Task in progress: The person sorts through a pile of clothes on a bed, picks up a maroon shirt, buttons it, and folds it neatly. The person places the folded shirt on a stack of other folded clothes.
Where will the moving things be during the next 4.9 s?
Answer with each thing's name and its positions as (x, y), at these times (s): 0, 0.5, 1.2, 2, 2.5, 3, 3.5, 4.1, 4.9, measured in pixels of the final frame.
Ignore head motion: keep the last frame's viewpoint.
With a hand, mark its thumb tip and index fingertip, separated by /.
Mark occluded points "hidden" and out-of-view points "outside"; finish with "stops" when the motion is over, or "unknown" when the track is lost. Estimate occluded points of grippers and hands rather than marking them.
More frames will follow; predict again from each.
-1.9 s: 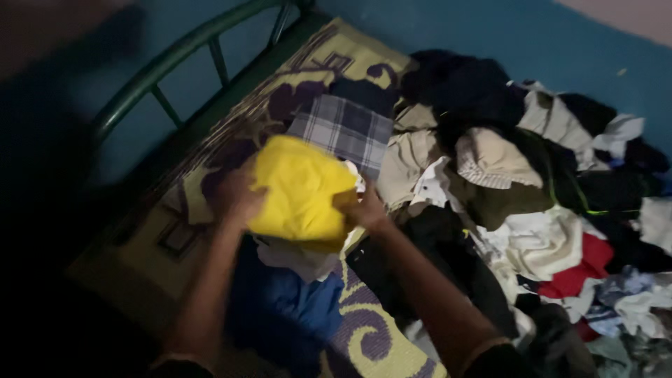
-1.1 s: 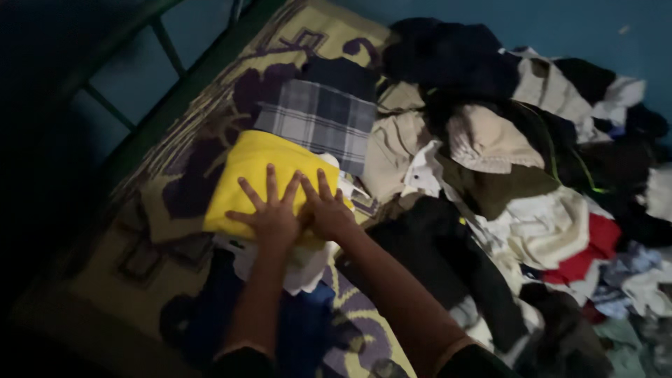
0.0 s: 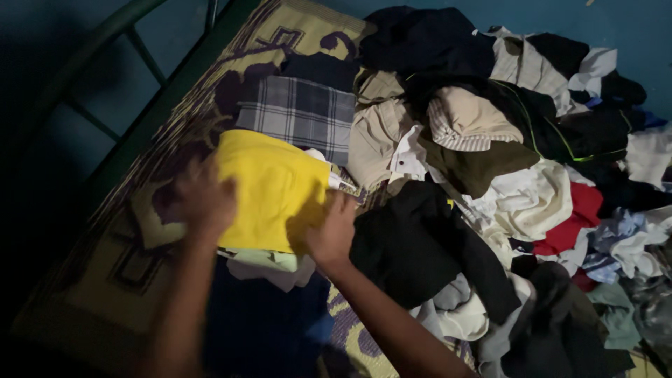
folded yellow garment: (270, 191) (273, 196) (263, 196) (258, 198) (255, 197) (256, 199) (256, 196) (246, 201) (280, 192)
olive green garment: (478, 165) (478, 165) (478, 165) (503, 99) (461, 187) stops
cream garment: (530, 202) (530, 202) (530, 202) (530, 202) (517, 220) (517, 168) (525, 205) (584, 211) (584, 211)
white shirt with dark buttons: (410, 155) (410, 155) (410, 155) (410, 155) (514, 174) (488, 162) (498, 174) stops
bright red garment: (574, 217) (574, 217) (574, 217) (574, 217) (574, 217) (574, 217) (574, 217) (595, 157) (570, 143)
left hand: (244, 177)/(220, 154) (305, 207)/(299, 164) (312, 213)/(288, 165) (308, 213)/(282, 164) (306, 212)/(280, 165) (306, 209)/(278, 163) (302, 204)/(272, 160) (282, 212)/(251, 164) (551, 198)/(559, 172)
right hand: (310, 225)/(328, 190) (301, 246)/(311, 199) (474, 193)/(495, 196) (484, 117)/(481, 113) (531, 174)/(527, 173) (478, 185)/(470, 186) (528, 197)/(516, 190) (534, 175)/(521, 170) (502, 216)/(484, 198)

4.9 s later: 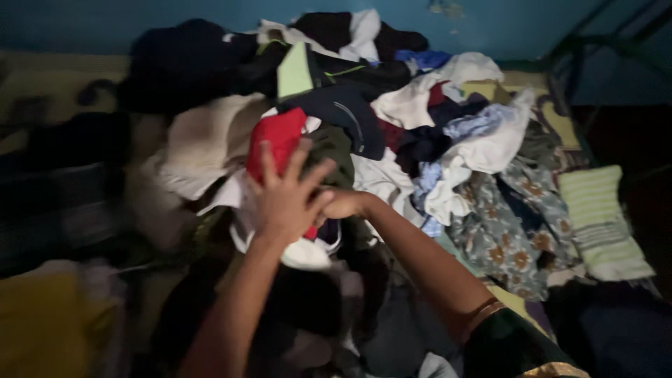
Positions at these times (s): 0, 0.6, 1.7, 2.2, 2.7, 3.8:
bright red garment: (278, 147) (263, 184) (372, 352) stops
pale grey-white shirt: (385, 184) (380, 184) outside hidden (253, 346) (305, 157)
left hand: (322, 194)/(318, 165) (314, 221)/(303, 194) outside unknown
right hand: (312, 219)/(294, 205) (377, 201)/(374, 202) (553, 255)/(530, 197) (602, 192)/outside (343, 113)/(327, 80) (375, 230)/(373, 218)

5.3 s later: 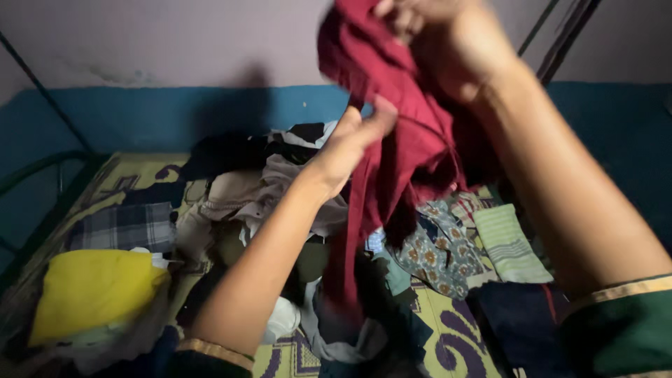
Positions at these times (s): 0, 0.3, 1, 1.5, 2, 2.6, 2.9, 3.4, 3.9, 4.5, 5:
maroon button-up shirt: (399, 131) (375, 228) (388, 208) (375, 271) (381, 285) (386, 273) (393, 261) (395, 249) (377, 256) (377, 265) (379, 254)
left hand: (375, 113)/(383, 105) (358, 96)/(372, 87) (406, 96)/(418, 75) (356, 207)/(348, 178) (383, 196)/(379, 193) (317, 218)/(314, 203) (321, 225)/(319, 221) (314, 187)/(307, 197) (281, 182)/(284, 182) (273, 180)/(275, 172) (291, 189)/(283, 161)
right hand: (400, 24)/(401, 1) (410, 125)/(427, 64) (386, 202)/(386, 199) (381, 168)/(370, 170) (391, 220)/(404, 192) (445, 192)/(456, 189) (468, 175)/(470, 166) (499, 153)/(502, 145) (484, 175)/(481, 167) (490, 181)/(484, 176) (504, 180)/(491, 176)

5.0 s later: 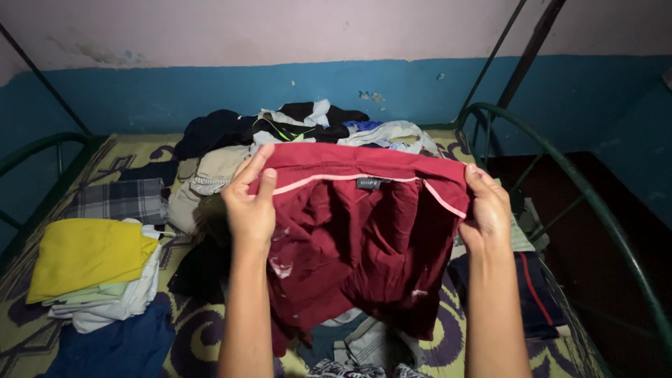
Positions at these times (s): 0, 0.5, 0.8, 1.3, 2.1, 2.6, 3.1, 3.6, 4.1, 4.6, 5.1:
maroon button-up shirt: (357, 233) (367, 235) (363, 239) (368, 255) (353, 253) (353, 264) (355, 251) (345, 240) (328, 241) (330, 250) (329, 249)
left hand: (275, 170)/(268, 144) (327, 191)/(303, 141) (355, 186)/(345, 152) (374, 181)/(378, 161) (348, 181)/(350, 166) (357, 189)/(362, 169) (360, 157)/(349, 153) (338, 151)/(331, 148) (332, 155)/(325, 156) (326, 156)/(329, 162) (335, 158)/(336, 160)
right hand: (472, 166)/(460, 164) (438, 170)/(447, 146) (416, 167)/(425, 145) (387, 189)/(399, 149) (372, 181)/(372, 174) (365, 188)/(367, 175) (373, 156)/(366, 153) (346, 146)/(340, 146) (337, 149)/(334, 146) (335, 165)/(332, 153) (346, 155)/(343, 156)

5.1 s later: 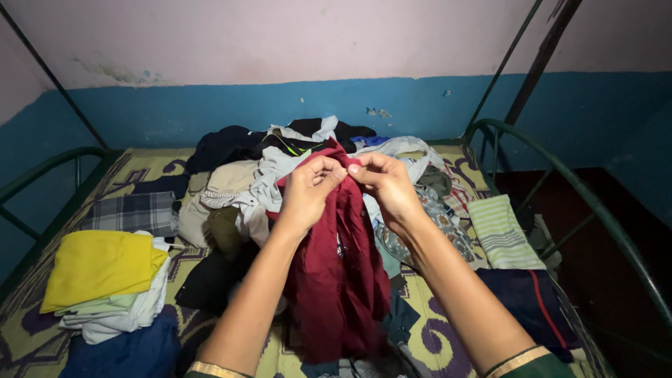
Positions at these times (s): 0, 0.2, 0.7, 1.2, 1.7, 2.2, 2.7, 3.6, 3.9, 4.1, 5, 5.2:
maroon button-up shirt: (336, 257) (337, 254) (337, 259) (343, 260) (344, 259) (347, 263) (344, 265) (349, 260) (352, 262) (354, 266) (347, 266) (349, 270)
left hand: (343, 170)/(344, 172) (344, 171)/(346, 173) (343, 174)/(342, 178) (346, 179)/(346, 182) (341, 171)/(345, 177) (347, 169)/(351, 181) (347, 182)/(344, 175) (352, 175)/(345, 163) (350, 167)/(340, 159) (347, 166)/(337, 159) (347, 164)/(344, 155) (342, 159)/(337, 150)
right hand: (353, 167)/(351, 168) (356, 165)/(351, 169) (354, 177)/(350, 175) (353, 173)/(349, 172) (348, 178)/(344, 169) (349, 176)/(351, 167) (355, 182)/(353, 175) (362, 174)/(360, 169) (362, 173)/(354, 160) (362, 179)/(351, 164) (350, 156)/(355, 156) (351, 167)/(350, 159)

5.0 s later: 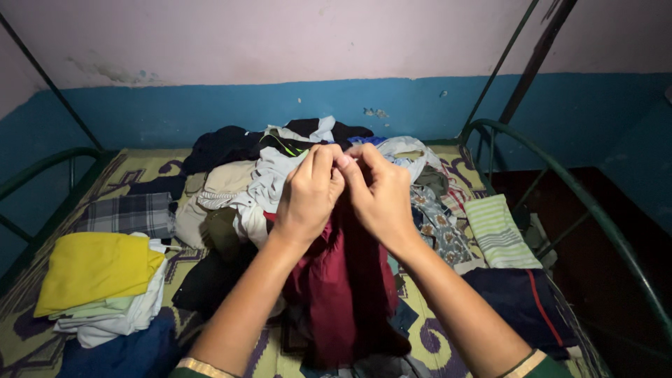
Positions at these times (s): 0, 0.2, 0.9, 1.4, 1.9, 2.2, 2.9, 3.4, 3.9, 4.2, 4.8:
maroon button-up shirt: (341, 268) (343, 272) (335, 255) (343, 262) (357, 265) (354, 249) (361, 263) (356, 272) stops
left hand: (340, 166)/(336, 157) (334, 161)/(329, 152) (327, 139)/(321, 134) (346, 155)/(344, 144) (362, 165)/(363, 157) (333, 136)/(335, 128) (358, 224)/(354, 209) (361, 200)/(357, 192) (364, 211)/(361, 201) (359, 208)/(358, 203) (357, 206)/(354, 201)
right hand: (342, 158)/(347, 157) (343, 169)/(343, 161) (345, 201)/(341, 190) (355, 176)/(355, 148) (378, 160)/(382, 147) (364, 176)/(366, 166) (379, 174)/(374, 171) (372, 195)/(373, 194) (370, 204)/(369, 196) (370, 202)/(369, 197) (369, 207)/(371, 202)

